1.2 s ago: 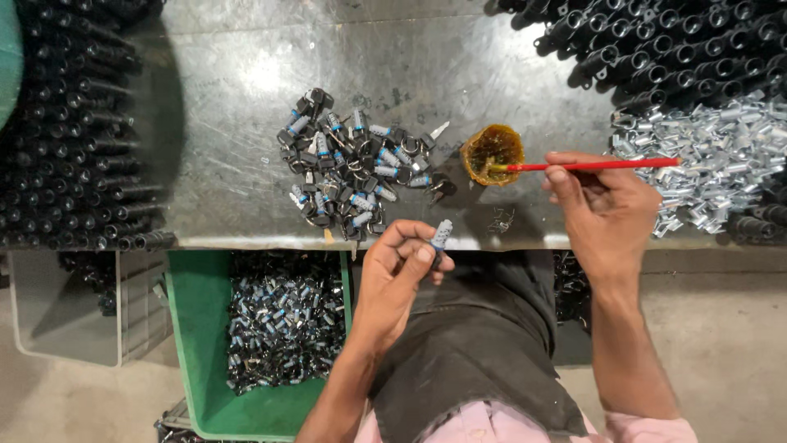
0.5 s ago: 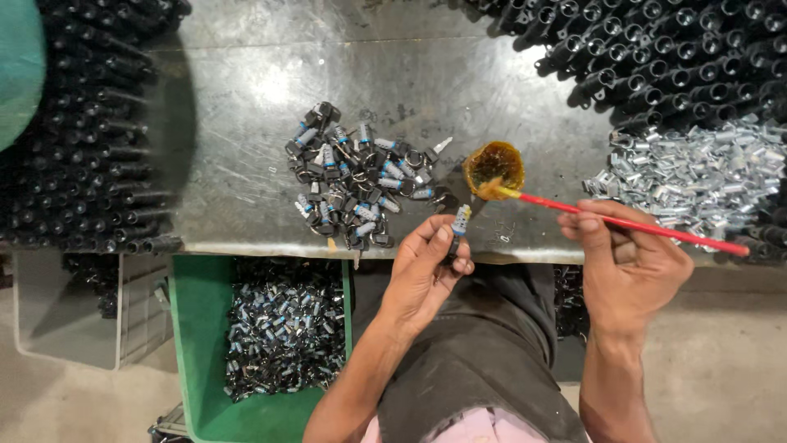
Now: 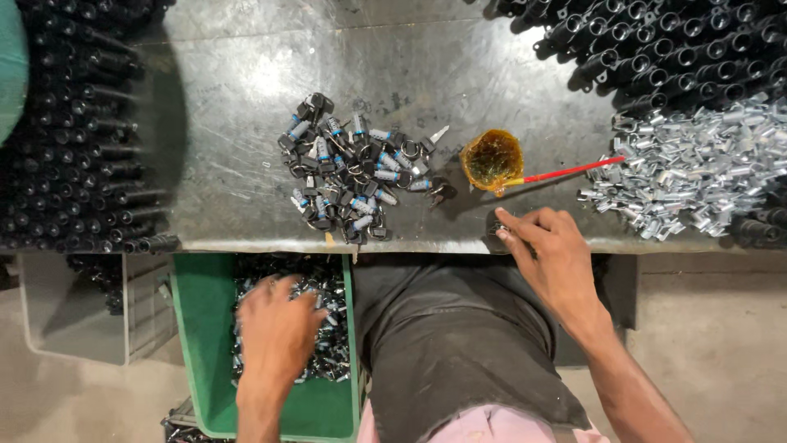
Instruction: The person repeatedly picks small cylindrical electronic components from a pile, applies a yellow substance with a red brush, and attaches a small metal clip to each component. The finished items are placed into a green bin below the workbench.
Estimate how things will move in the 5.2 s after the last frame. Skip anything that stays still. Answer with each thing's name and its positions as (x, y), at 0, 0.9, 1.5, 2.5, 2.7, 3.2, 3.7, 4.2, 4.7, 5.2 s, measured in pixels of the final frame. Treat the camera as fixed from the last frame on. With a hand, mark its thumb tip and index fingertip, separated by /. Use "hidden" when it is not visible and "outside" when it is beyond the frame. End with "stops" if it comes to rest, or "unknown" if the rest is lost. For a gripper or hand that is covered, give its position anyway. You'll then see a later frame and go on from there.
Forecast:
red brush: (556, 174) (556, 174) (556, 174) (556, 174) (556, 174) (589, 177) (621, 220) (593, 189) stops
gray and blue cylindrical component with black head: (424, 186) (394, 243) (450, 239) (457, 260) (436, 256) (446, 243) (462, 216) hidden hidden hidden
left hand: (350, 309)/(352, 295) (397, 243)/(411, 240) (457, 244)/(451, 242) (445, 265)/(459, 256) (426, 267)/(431, 254) (436, 254)/(440, 242) (445, 223)/(454, 215) (321, 321)/(320, 305) (390, 182)/(388, 165) (411, 255)/(423, 247)
right hand: (500, 237)/(496, 213) (470, 255)/(466, 245) (478, 260)/(482, 254) (503, 258)/(510, 226) (607, 186)/(562, 180) (586, 182)/(587, 167) (617, 204)/(610, 200) (473, 260)/(468, 226) (490, 264)/(493, 257) (486, 265)/(487, 258)

